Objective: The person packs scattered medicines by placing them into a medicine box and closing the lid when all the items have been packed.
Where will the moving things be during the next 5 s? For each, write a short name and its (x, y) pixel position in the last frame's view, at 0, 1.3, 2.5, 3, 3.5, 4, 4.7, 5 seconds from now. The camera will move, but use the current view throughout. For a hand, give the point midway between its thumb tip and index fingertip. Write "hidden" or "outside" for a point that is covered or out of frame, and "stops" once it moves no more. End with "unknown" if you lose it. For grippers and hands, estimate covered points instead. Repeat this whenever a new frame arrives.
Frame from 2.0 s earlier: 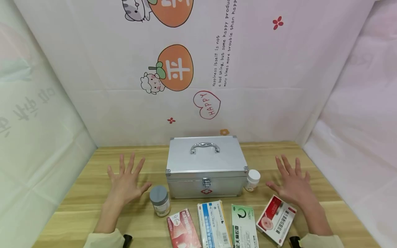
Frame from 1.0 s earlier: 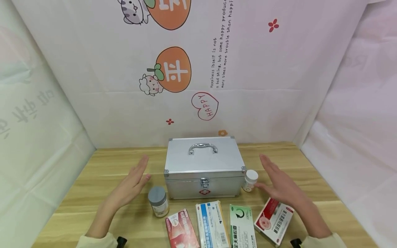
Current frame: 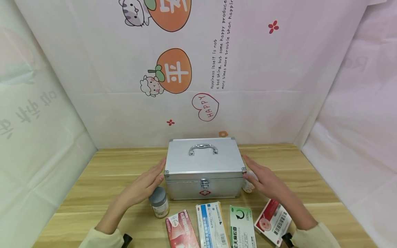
hinged lid of silver medicine box: (205, 156) (205, 155) (204, 148) (205, 145) (205, 143) (204, 140) (204, 136) (204, 135)
left hand: (168, 167) (171, 165) (170, 152) (169, 149) (169, 145) (168, 142) (167, 139) (167, 138)
right hand: (247, 164) (244, 160) (246, 150) (248, 146) (247, 143) (246, 139) (247, 136) (246, 135)

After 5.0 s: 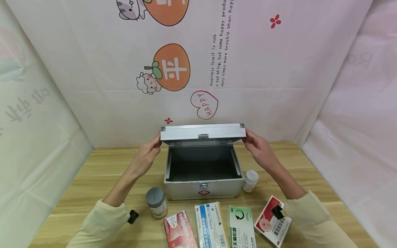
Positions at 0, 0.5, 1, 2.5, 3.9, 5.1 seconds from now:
hinged lid of silver medicine box: (203, 134) (203, 131) (202, 130) (202, 126) (202, 123) (201, 122)
left hand: (165, 138) (165, 135) (166, 131) (167, 124) (169, 119) (170, 116)

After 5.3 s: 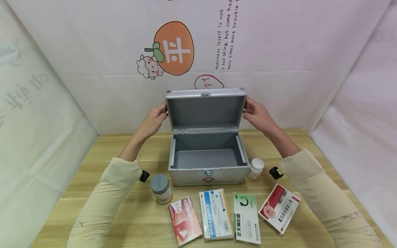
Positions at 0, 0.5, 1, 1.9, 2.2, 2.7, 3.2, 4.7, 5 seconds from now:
left hand: (172, 104) (172, 105) (172, 106) (168, 128) (170, 137) (177, 149) (179, 154) unknown

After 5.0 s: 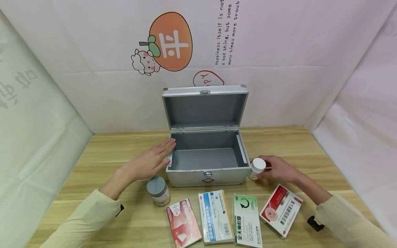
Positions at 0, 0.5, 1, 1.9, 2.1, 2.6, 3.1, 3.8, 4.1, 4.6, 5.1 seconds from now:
small white pill bottle: (257, 169) (257, 169) (257, 168) (257, 168) (257, 168) (257, 168) (259, 166) (261, 164) (261, 163) (262, 162) (263, 160)
right hand: (258, 171) (258, 171) (258, 171) (258, 171) (258, 171) (259, 171) (261, 169) (262, 168) (263, 167) (264, 166) (266, 165)

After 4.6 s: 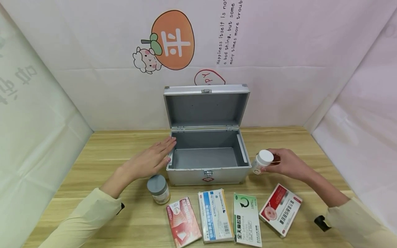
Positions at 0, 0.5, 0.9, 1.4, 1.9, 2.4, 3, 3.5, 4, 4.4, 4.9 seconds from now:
small white pill bottle: (262, 161) (264, 160) (265, 159) (266, 158) (265, 157) (265, 156) (258, 154) (248, 154) (240, 154) (236, 154) (229, 154)
right hand: (264, 165) (266, 164) (267, 164) (268, 163) (268, 162) (267, 160) (259, 160) (251, 160) (243, 159) (239, 158) (232, 158)

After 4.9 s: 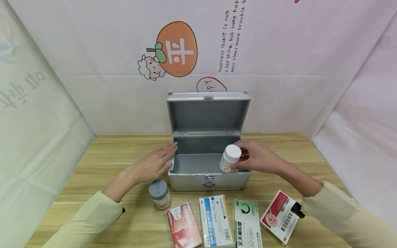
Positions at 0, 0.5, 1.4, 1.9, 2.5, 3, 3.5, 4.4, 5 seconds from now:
small white pill bottle: (230, 158) (223, 156) (209, 157) (201, 158) (193, 156) (187, 158) (183, 161) (181, 167) (180, 170)
right hand: (233, 163) (225, 160) (211, 161) (204, 162) (196, 160) (190, 161) (187, 164) (186, 171) (186, 174)

